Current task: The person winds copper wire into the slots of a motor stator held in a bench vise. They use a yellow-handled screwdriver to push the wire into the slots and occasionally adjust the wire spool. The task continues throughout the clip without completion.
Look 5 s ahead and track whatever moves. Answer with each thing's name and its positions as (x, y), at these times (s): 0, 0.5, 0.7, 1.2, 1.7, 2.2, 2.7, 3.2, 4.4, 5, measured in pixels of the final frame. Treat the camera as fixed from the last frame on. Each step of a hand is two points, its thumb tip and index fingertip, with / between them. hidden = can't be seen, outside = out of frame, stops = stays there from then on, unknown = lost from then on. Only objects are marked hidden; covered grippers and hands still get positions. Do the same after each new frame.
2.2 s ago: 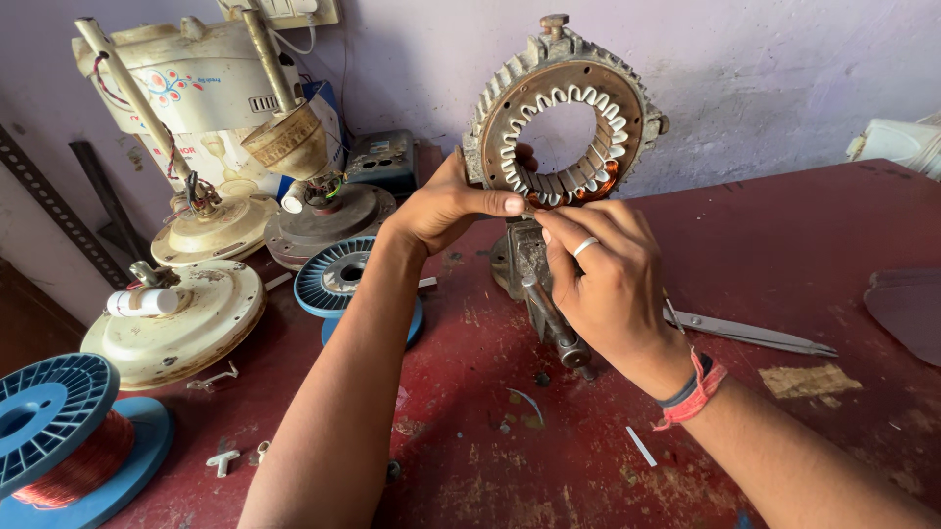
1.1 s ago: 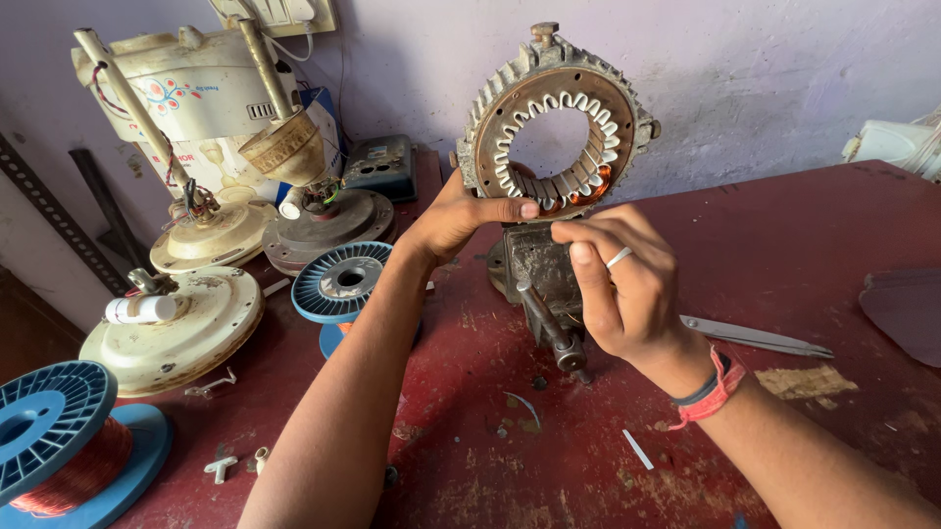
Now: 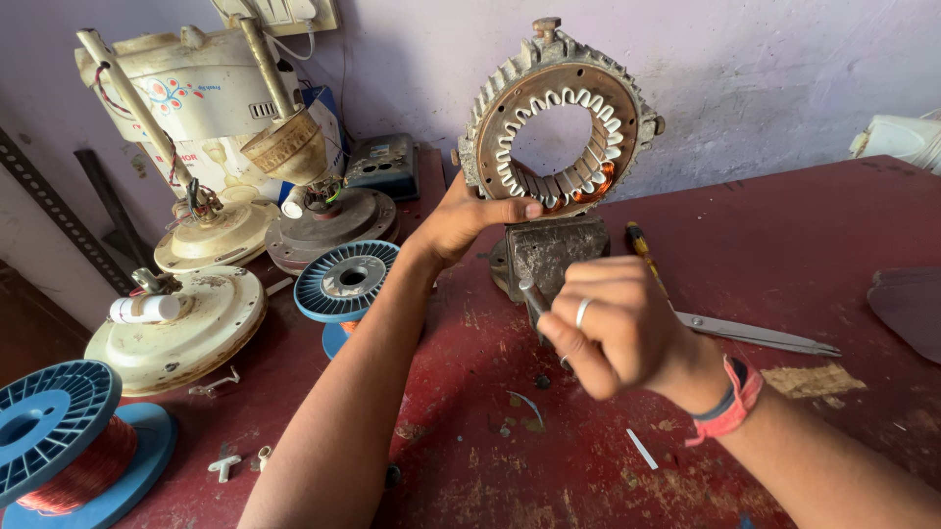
yellow-handled screwdriver: (648, 264) (648, 264) (648, 264) (648, 264) (658, 261) (823, 152) (747, 193) (709, 175) (689, 163) (712, 216)
left hand: (534, 213)/(526, 156) (539, 215)/(525, 155) (546, 212)/(528, 161) (546, 213)/(518, 176) (531, 203)/(512, 179) (546, 210)/(527, 180) (545, 214)/(535, 177) (540, 212)/(532, 185) (541, 213)/(542, 188) (548, 217)/(543, 185)
right hand: (548, 320)/(595, 338) (543, 408)/(542, 367) (614, 311)/(622, 295) (645, 209)/(658, 213) (661, 261)/(668, 275) (760, 162)/(792, 153) (630, 203)/(643, 183) (601, 196)/(605, 184) (600, 188)/(619, 183) (623, 203)/(649, 201)

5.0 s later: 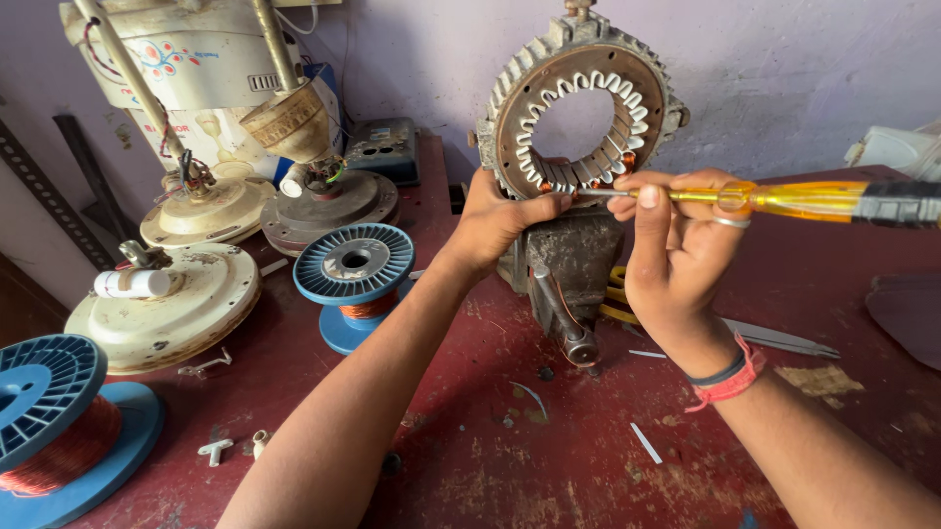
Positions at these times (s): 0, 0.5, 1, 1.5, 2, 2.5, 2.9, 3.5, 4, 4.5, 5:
yellow-handled screwdriver: (772, 198) (775, 186) (775, 164) (780, 175) (741, 163) (758, 155) (763, 182) (777, 176) (767, 146) (774, 157) (720, 203)
left hand: (565, 203)/(561, 170) (564, 201)/(562, 175) (562, 198)/(557, 176) (564, 201)/(558, 176) (563, 201)/(556, 179) (559, 198)/(550, 174) (568, 200)/(551, 170) (568, 198)/(551, 168) (562, 200)/(556, 176) (560, 198)/(558, 176) (554, 189)/(547, 150)
right hand: (648, 191)/(676, 190) (645, 186)/(671, 183) (637, 181)/(661, 180) (645, 183)/(664, 183) (613, 180)/(627, 176) (636, 171)/(656, 173) (651, 185)/(671, 186) (666, 178)/(683, 181) (654, 162)/(673, 164) (655, 173)/(672, 170) (710, 227)/(722, 224)

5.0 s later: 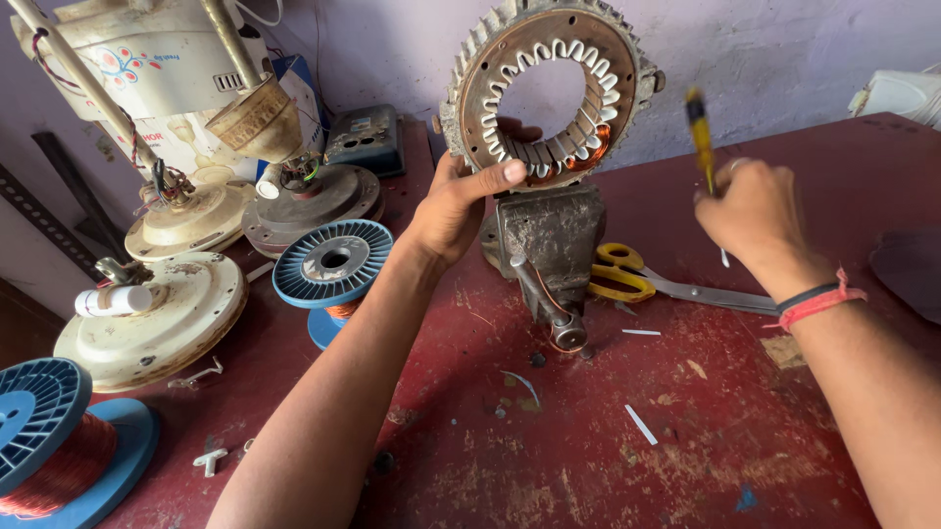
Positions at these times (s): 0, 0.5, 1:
yellow-handled screwdriver: (707, 166) (686, 225) (688, 231)
left hand: (519, 169)/(514, 128) (518, 167)/(522, 132) (503, 157)/(518, 130)
right hand: (699, 192)/(712, 189) (685, 232)/(696, 221) (544, 221)/(539, 205)

